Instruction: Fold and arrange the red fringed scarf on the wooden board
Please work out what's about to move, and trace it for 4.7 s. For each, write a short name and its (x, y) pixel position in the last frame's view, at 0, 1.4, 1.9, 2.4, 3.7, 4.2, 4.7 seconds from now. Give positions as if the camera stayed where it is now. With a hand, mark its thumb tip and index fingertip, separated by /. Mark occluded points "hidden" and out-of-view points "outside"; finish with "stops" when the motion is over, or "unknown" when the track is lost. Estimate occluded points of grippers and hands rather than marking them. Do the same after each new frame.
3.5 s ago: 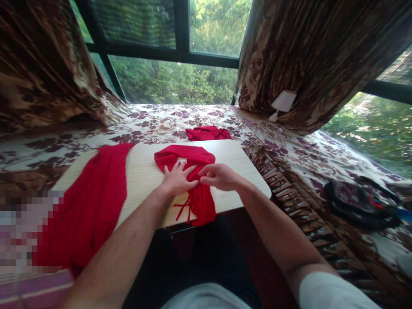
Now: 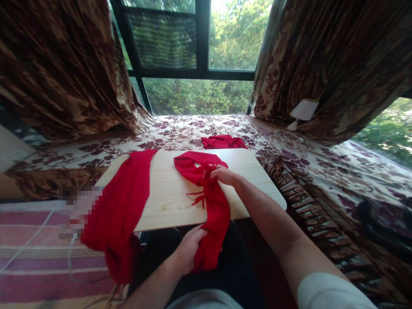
red fringed scarf: (210, 191) (200, 177) (193, 179) (196, 172) (198, 180) (193, 173) (194, 168)
right hand: (209, 180)/(203, 178) (206, 184)/(203, 177) (209, 181)/(203, 170) (209, 181)/(208, 178) (181, 172)/(184, 170) (186, 162)/(187, 162) (181, 176)/(180, 178)

